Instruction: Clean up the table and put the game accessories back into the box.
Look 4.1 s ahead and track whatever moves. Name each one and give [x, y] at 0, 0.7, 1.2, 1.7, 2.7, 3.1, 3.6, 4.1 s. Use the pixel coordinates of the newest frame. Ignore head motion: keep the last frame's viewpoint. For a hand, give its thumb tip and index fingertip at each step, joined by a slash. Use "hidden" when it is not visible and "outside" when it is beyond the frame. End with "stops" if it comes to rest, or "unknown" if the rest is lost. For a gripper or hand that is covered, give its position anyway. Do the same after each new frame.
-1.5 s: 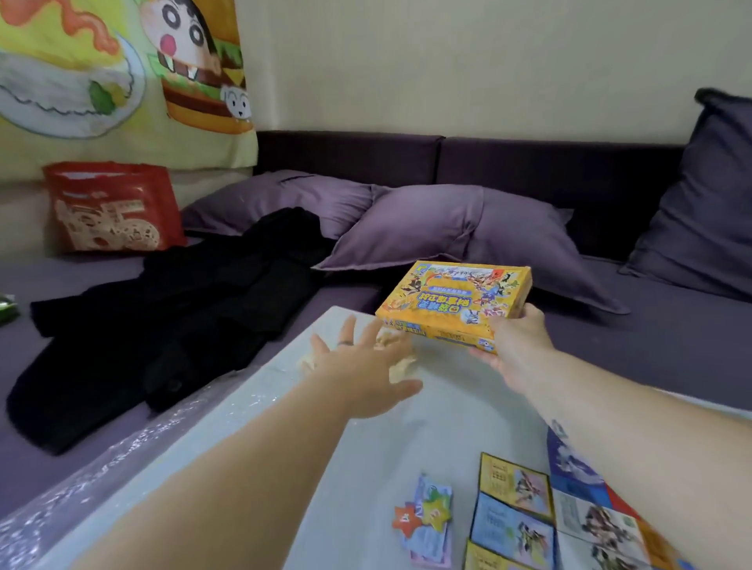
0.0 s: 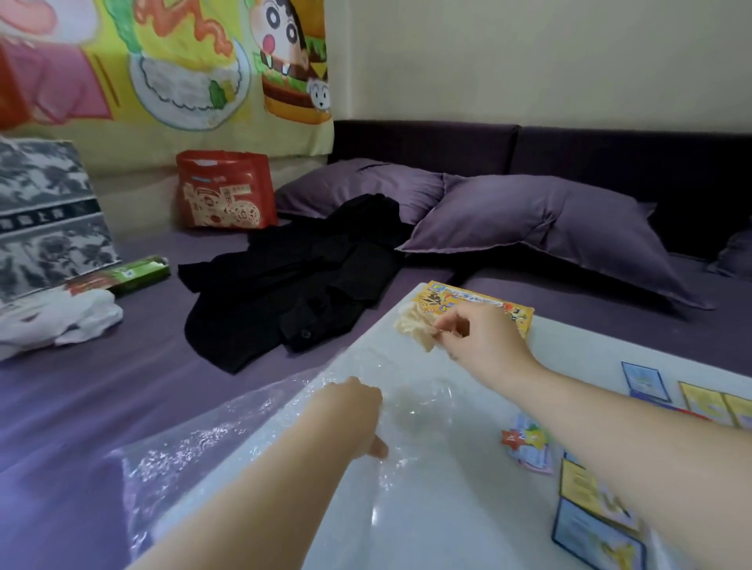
clear plastic wrap: [288, 423] [165, 453] [23, 460] hidden hidden hidden outside outside
left hand: [378, 443]/[371, 397] outside unknown

